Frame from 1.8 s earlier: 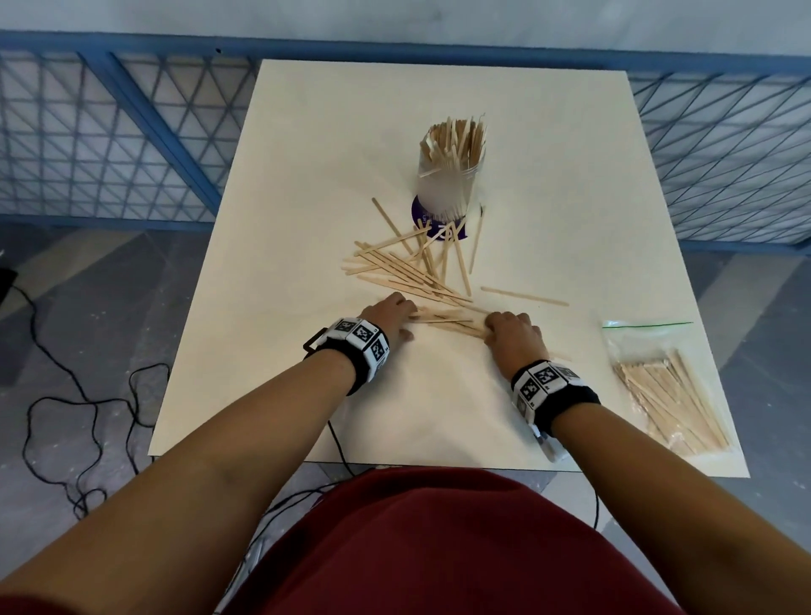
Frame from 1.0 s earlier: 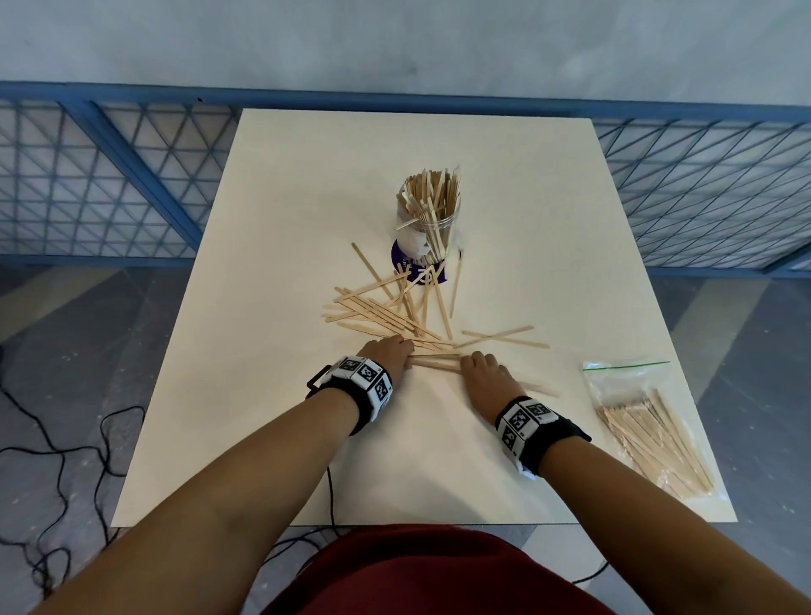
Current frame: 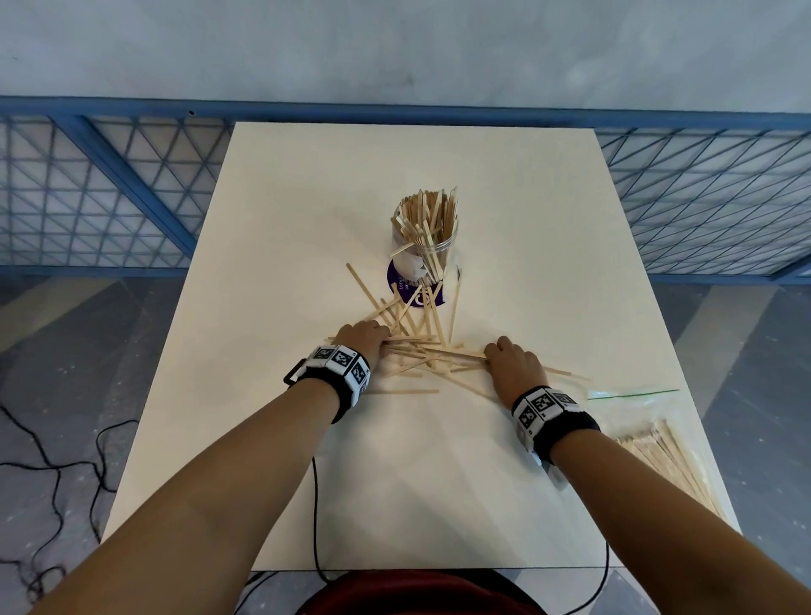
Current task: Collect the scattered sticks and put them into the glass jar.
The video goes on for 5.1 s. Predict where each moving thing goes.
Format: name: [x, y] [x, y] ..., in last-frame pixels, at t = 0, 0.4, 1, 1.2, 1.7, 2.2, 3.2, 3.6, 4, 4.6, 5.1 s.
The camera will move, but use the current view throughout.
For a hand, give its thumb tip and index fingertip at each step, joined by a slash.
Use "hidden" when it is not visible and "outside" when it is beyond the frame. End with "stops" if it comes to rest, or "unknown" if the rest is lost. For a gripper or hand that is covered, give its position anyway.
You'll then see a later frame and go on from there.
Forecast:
small bunch of wooden sticks: [387, 339] [388, 329] [400, 258] [376, 218] [406, 174] [352, 129] [412, 202] [409, 219] hidden hidden hidden
small bunch of wooden sticks: [475, 356] [472, 356] [474, 323] [484, 273] [534, 153] [495, 132] [427, 203] [421, 213] hidden hidden hidden
bundle of wooden sticks: [418, 320] [418, 320] [418, 320] [418, 320] [418, 320] [418, 320] [418, 320] [418, 320] [418, 320] [418, 320] [413, 350]
left hand: [382, 341]/[381, 338] [372, 331]/[377, 327] [392, 274]/[391, 288] [389, 245]/[379, 252] [395, 193]/[390, 205] [359, 136]/[380, 129] [406, 165]/[421, 169] [404, 194]/[412, 185] [356, 210]/[364, 196] [349, 299]/[358, 296] [411, 381]/[415, 310]
right hand: [498, 361]/[492, 356] [499, 372]/[493, 372] [494, 330]/[486, 330] [499, 292]/[494, 295] [516, 172]/[505, 170] [473, 148]/[463, 144] [420, 203]/[414, 211] [431, 207]/[415, 205] [454, 216]/[448, 202] [426, 356]/[435, 318] [435, 413]/[439, 340]

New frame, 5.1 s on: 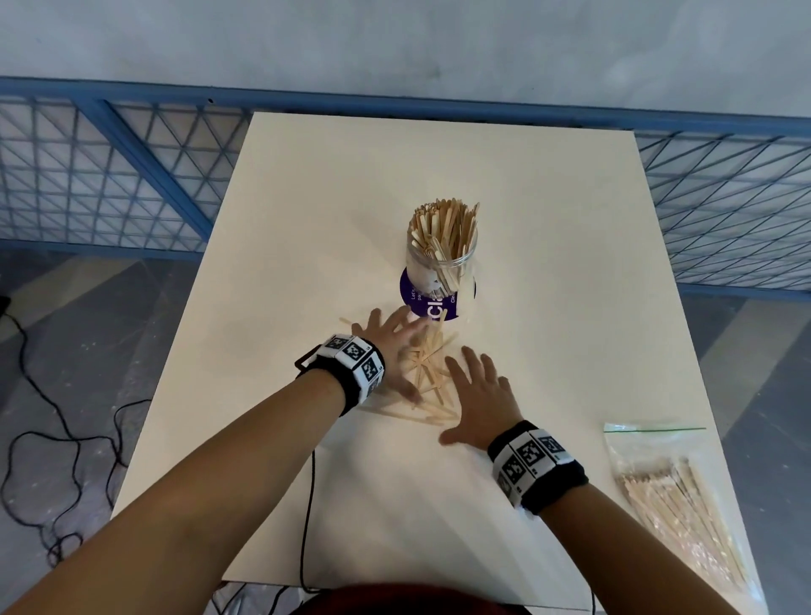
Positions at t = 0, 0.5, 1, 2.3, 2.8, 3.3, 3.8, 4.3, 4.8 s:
bundle of wooden sticks: [421, 374] [423, 384] [423, 384] [416, 391] [415, 393] [418, 389] [414, 393] [408, 400] [406, 397]
left hand: [417, 400]/[427, 323] [400, 401]/[406, 339] [379, 381]/[386, 358] [374, 369]/[373, 343] [361, 390]/[349, 356] [398, 384]/[371, 338] [397, 391]/[395, 352] [385, 389]/[397, 387] [372, 385]/[383, 372]
right hand: [440, 435]/[449, 357] [470, 408]/[468, 380] [476, 391]/[471, 382] [476, 424]/[464, 402] [443, 445]/[463, 395] [434, 426]/[456, 384] [432, 408]/[435, 376] [445, 405]/[437, 396] [443, 437]/[436, 430]

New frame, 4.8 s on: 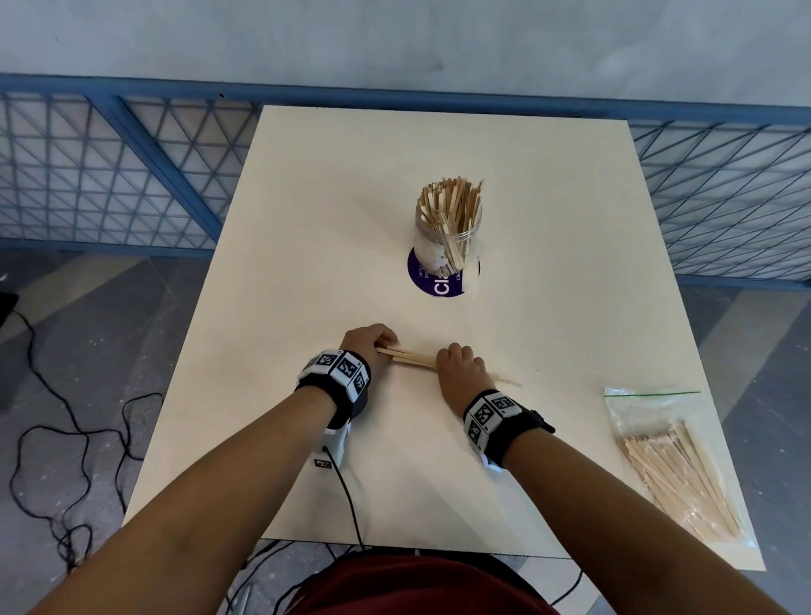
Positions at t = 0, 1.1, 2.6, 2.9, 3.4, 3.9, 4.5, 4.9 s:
bundle of wooden sticks: [418, 360] [433, 314] [421, 298] [431, 294] [441, 237] [433, 161] [450, 202] [438, 213]
left hand: [384, 356]/[394, 345] [431, 291]/[393, 291] [379, 241]/[405, 272] [398, 242]/[417, 258] [448, 222]/[436, 208] [425, 147]/[428, 129] [447, 202]/[445, 200] [450, 222]/[442, 202]
right hand: [451, 404]/[445, 398] [450, 343]/[445, 335] [437, 330]/[438, 338] [444, 321]/[443, 330] [466, 262]/[461, 264] [456, 192]/[448, 191] [457, 212]/[448, 199] [441, 225]/[468, 183]

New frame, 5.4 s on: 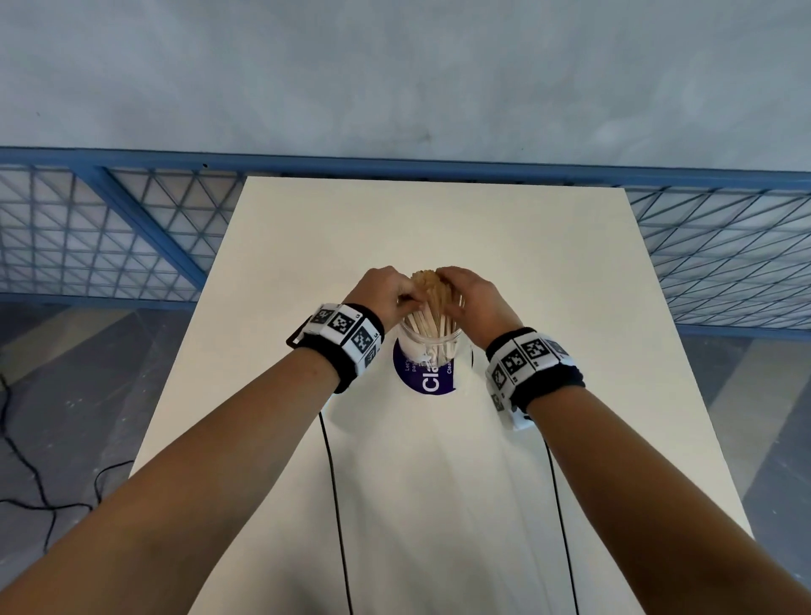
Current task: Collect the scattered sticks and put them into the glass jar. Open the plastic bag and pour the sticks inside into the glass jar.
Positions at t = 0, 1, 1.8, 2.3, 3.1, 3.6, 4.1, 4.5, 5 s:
clear plastic zip bag: [722, 555] [722, 555] [722, 555] [683, 614] [608, 569] [587, 590] [583, 583] [583, 572] [584, 558]
left hand: [421, 305]/[426, 298] [422, 313]/[426, 290] outside/[624, 564] outside/[644, 604] [615, 581]/[605, 544] [616, 567]/[635, 594] [610, 536]/[625, 581] [604, 529]/[622, 563] [604, 510]/[615, 543]
right hand: [442, 295]/[439, 272] [491, 334]/[491, 302] [700, 600]/[689, 581] outside [714, 591]/[693, 571] [614, 580]/[635, 611] [613, 554]/[630, 595] [629, 529]/[636, 570] [603, 544]/[610, 596]

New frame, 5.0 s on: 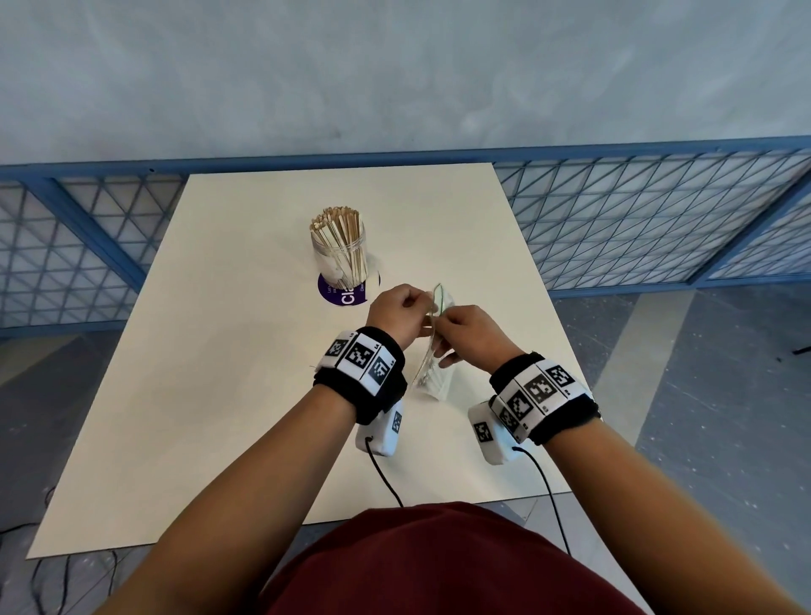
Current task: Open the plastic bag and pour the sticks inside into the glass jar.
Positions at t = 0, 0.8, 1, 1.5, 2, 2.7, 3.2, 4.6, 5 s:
clear plastic zip bag: [436, 347] [439, 350] [440, 350] [435, 334] [419, 323] [450, 303] [442, 304] [436, 318] [436, 318]
thick handful of wooden sticks: hidden hidden hidden [435, 327] [425, 313] [440, 323] [436, 319] [420, 313] [406, 291]
left hand: [431, 296]/[433, 305] [428, 322]/[437, 330] [433, 322]/[437, 332] [393, 303]/[401, 309] [403, 316]/[422, 306] [432, 244]/[450, 233] [419, 292]/[423, 303] [427, 292]/[435, 281] [418, 272]/[425, 273]
right hand: [435, 319]/[435, 339] [437, 328]/[436, 337] [446, 329]/[444, 334] [474, 325]/[472, 333] [489, 334]/[480, 328] [444, 341]/[444, 324] [438, 334]/[438, 320] [433, 332]/[435, 328] [431, 324]/[432, 325]

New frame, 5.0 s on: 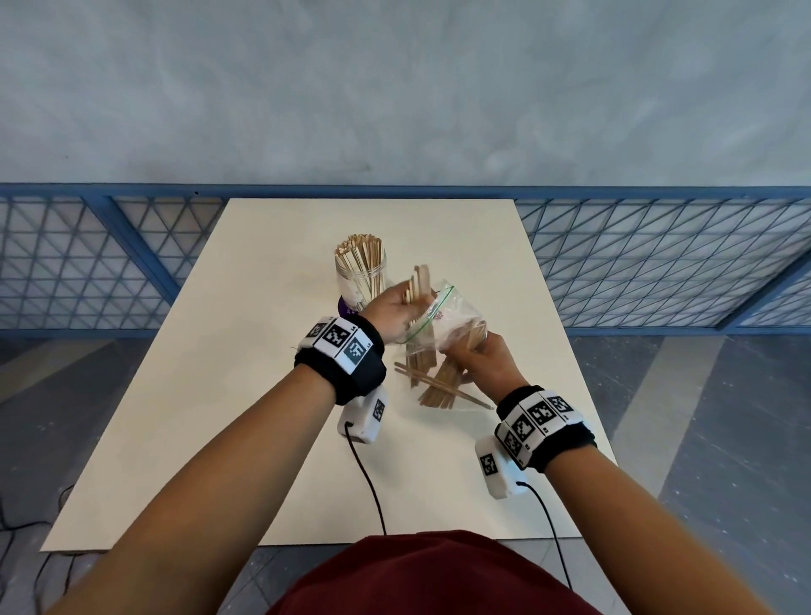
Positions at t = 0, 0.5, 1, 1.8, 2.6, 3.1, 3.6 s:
clear plastic zip bag: [449, 345] [420, 339] [389, 344] [414, 311] [411, 311] [407, 316] [400, 325]
thick handful of wooden sticks: [421, 317] [380, 298] [312, 263] [344, 240] [365, 260] [349, 251] hidden
thin handful of wooden sticks: [452, 369] [424, 363] [397, 361] [423, 325] [418, 327] [416, 328] [394, 328]
left hand: [433, 299]/[440, 301] [412, 280]/[397, 297] [318, 220]/[322, 254] [359, 207]/[355, 233] [364, 249]/[372, 249] [385, 300]/[383, 311] [372, 323]/[372, 312]
right hand: [444, 351]/[444, 352] [416, 346]/[416, 344] [391, 345]/[387, 335] [418, 314]/[415, 305] [418, 316]/[412, 307] [407, 318]/[406, 310] [404, 321]/[408, 315]

